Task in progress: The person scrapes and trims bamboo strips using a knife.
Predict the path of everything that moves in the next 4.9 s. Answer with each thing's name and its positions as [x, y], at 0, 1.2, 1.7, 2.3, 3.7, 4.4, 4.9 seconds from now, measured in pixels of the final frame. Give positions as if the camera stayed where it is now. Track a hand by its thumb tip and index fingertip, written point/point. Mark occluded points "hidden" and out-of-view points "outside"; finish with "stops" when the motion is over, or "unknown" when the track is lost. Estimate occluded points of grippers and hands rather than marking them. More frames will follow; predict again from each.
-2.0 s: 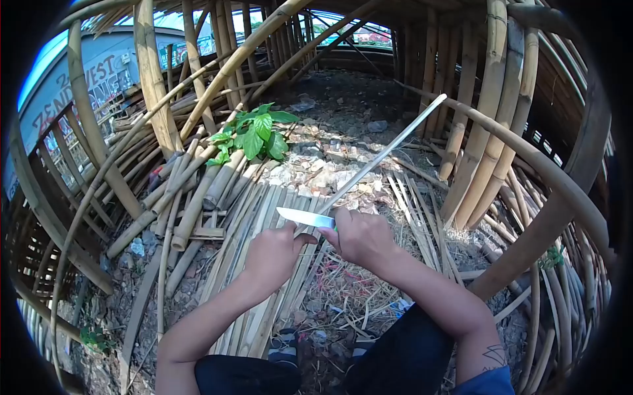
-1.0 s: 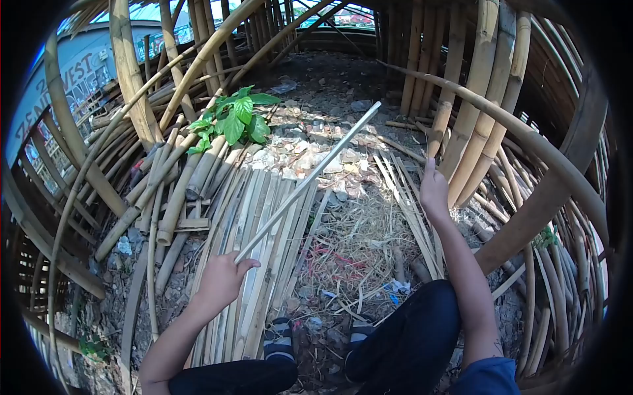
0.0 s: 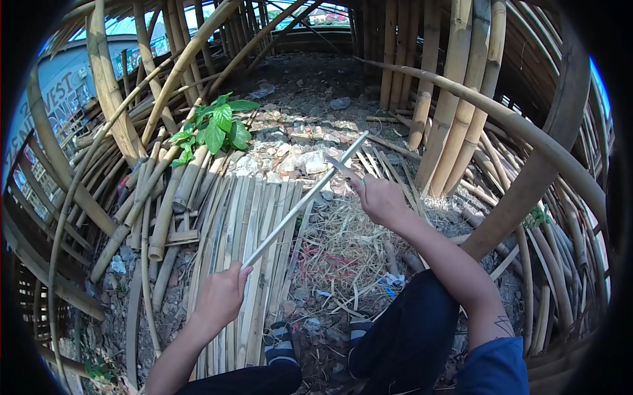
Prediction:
green-handled knife: [346, 171] [347, 184] [409, 173] [339, 186] [400, 175] [325, 200] [339, 202]
flat bamboo strip: [300, 204] [310, 216] [279, 200] [318, 212] [298, 222] [311, 211] [317, 217]
left hand: [248, 269]/[238, 275] [253, 277]/[244, 285] [232, 273]/[226, 282] [267, 272]/[259, 290] [248, 281]/[239, 290] [292, 277]/[283, 288] [287, 281]/[290, 294]
right hand: [352, 182]/[368, 190] [355, 192]/[369, 203] [412, 174]/[414, 193] [345, 196]/[360, 204] [405, 182]/[408, 199] [333, 209]/[345, 215] [345, 204]/[360, 206]

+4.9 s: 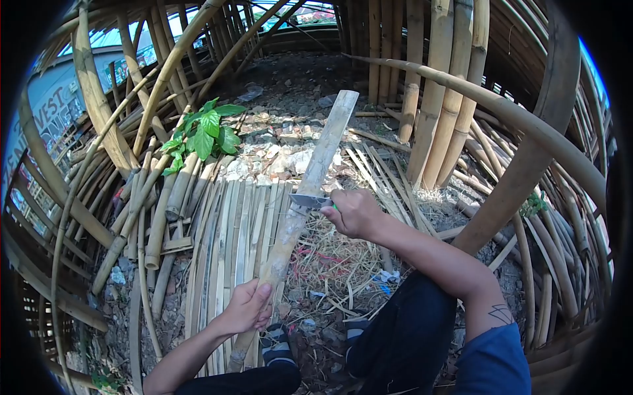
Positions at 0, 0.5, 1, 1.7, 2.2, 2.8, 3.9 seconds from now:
green-handled knife: [316, 202] [311, 206] [302, 212] [333, 175] [399, 134] [313, 201] [306, 227]
flat bamboo strip: [295, 219] [298, 219] [286, 222] [296, 215] [333, 247] [296, 217] [283, 257]
left hand: [268, 285]/[273, 297] [269, 281]/[272, 296] [268, 279]/[268, 291] [269, 304]/[275, 288] [269, 320]/[272, 312] [267, 273]/[270, 273] [259, 276]/[263, 295]
right hand: [322, 205]/[340, 205] [313, 218]/[335, 210] [307, 222]/[328, 217] [332, 184]/[355, 186] [403, 138]/[406, 159] [318, 213]/[337, 215] [316, 232]/[332, 240]

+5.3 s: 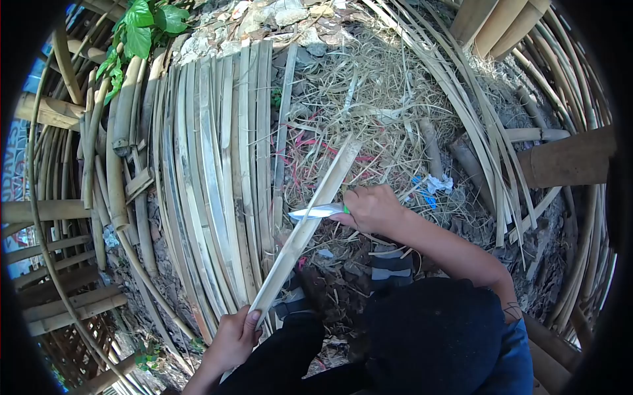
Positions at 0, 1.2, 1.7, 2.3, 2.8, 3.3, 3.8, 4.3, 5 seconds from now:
green-handled knife: [326, 211] [346, 176] [348, 170] [360, 108] [260, 252] [282, 245] [311, 223] [369, 106] [286, 260]
flat bamboo strip: [297, 242] [288, 252] [277, 254] [247, 266] [262, 215] [271, 218] [285, 222] stops
left hand: [259, 309]/[257, 327] [244, 328]/[244, 345] [231, 330]/[228, 346] [215, 333]/[217, 346] [234, 292]/[247, 307] [248, 298]/[264, 318] [256, 305]/[268, 325] [251, 312]/[263, 331] [254, 304]/[273, 328]
right hand: [332, 219]/[357, 205] [349, 183]/[371, 172] [355, 178]/[379, 164] [374, 114]/[393, 130] [277, 268]/[291, 251] [288, 250]/[315, 230] [317, 232]/[346, 207] [383, 121]/[398, 133] [290, 271]/[313, 247]

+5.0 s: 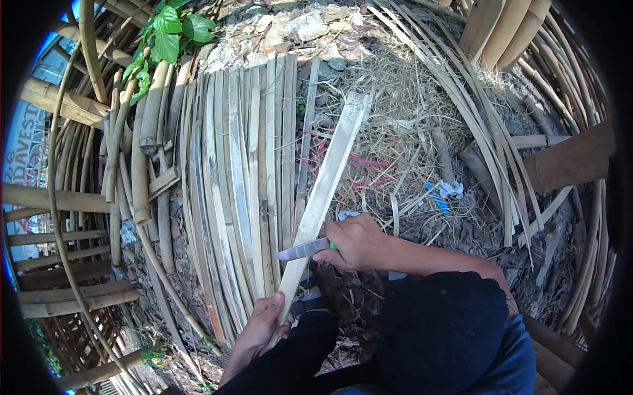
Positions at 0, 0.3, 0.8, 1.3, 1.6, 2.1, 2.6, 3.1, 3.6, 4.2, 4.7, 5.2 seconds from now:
green-handled knife: [311, 248] [329, 225] [354, 187] [412, 105] [396, 127] [339, 219] [366, 182] [378, 150] [438, 99] [389, 153] [297, 245] [303, 239]
flat bamboo strip: [313, 219] [312, 220] [315, 221] [314, 220] [321, 227] [321, 228] [322, 226] [318, 225] [286, 231] [275, 220] [303, 209] [305, 210]
left hand: [277, 291]/[292, 317] [276, 293]/[292, 319] [278, 295]/[292, 320] [274, 299]/[289, 325] [278, 300]/[289, 324] [284, 300]/[289, 325] [282, 302]/[287, 327] [283, 299]/[287, 323] [255, 309]/[267, 329] [256, 299]/[271, 316] [273, 287]/[282, 302] [289, 290]/[282, 301]
right hand: [314, 258]/[335, 238] [329, 235]/[352, 220] [356, 198]/[379, 184] [407, 114]/[420, 127] [404, 142]/[412, 159] [345, 229]/[371, 218] [369, 191]/[393, 184] [379, 158]/[400, 163] [439, 105]/[448, 130] [387, 174]/[409, 167] [303, 248]/[323, 241] [304, 248]/[338, 225]

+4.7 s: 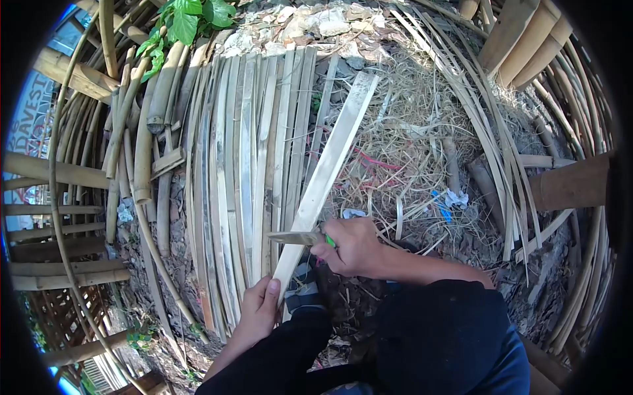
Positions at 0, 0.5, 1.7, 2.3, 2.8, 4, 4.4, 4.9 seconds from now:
green-handled knife: [305, 238] [312, 232] [383, 126] [391, 133] [294, 252] [379, 126] [454, 88] [344, 181]
flat bamboo strip: [313, 202] [315, 203] [319, 209] [293, 195] [310, 201] [313, 214] [303, 213] [312, 214]
left hand: [274, 279]/[281, 295] [291, 283]/[282, 294] [289, 290]/[279, 304] [269, 281]/[274, 301] [279, 282]/[281, 301] [287, 288]/[282, 303] [276, 291]/[270, 306] [284, 294]/[273, 308]
right hand: [312, 241]/[331, 236] [312, 242]/[348, 222] [382, 134]/[410, 137] [393, 146]/[405, 162] [297, 262]/[327, 243] [380, 137]/[404, 142] [454, 93]/[453, 122] [344, 192]/[373, 190]

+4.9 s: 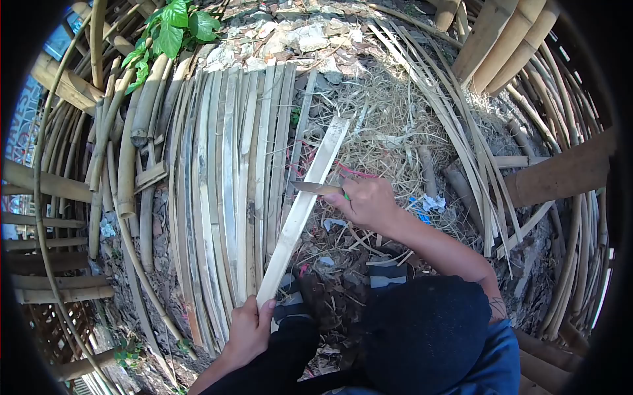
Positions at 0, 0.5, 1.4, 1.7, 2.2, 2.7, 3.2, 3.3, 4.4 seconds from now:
green-handled knife: [324, 190] [347, 157] [357, 147] [421, 94] [334, 219] [364, 169] [430, 110] [413, 126] [421, 158]
flat bamboo strip: [295, 222] [292, 222] [298, 225] [296, 235] [305, 231] [299, 227] [297, 230] [297, 224] [331, 237]
left hand: [272, 301]/[262, 316] [270, 299]/[260, 316] [271, 306]/[264, 321] [261, 316]/[255, 328] [270, 312]/[258, 324] [268, 308]/[251, 322] [263, 311]/[247, 323] [264, 307]/[249, 320] [293, 279]/[293, 290]
right hand: [325, 200]/[353, 197] [350, 164]/[375, 162] [361, 154]/[390, 153] [418, 101]/[429, 121] [339, 227]/[369, 218] [366, 184]/[396, 179] [430, 116]/[441, 137] [418, 134]/[431, 150] [408, 149]/[401, 162]

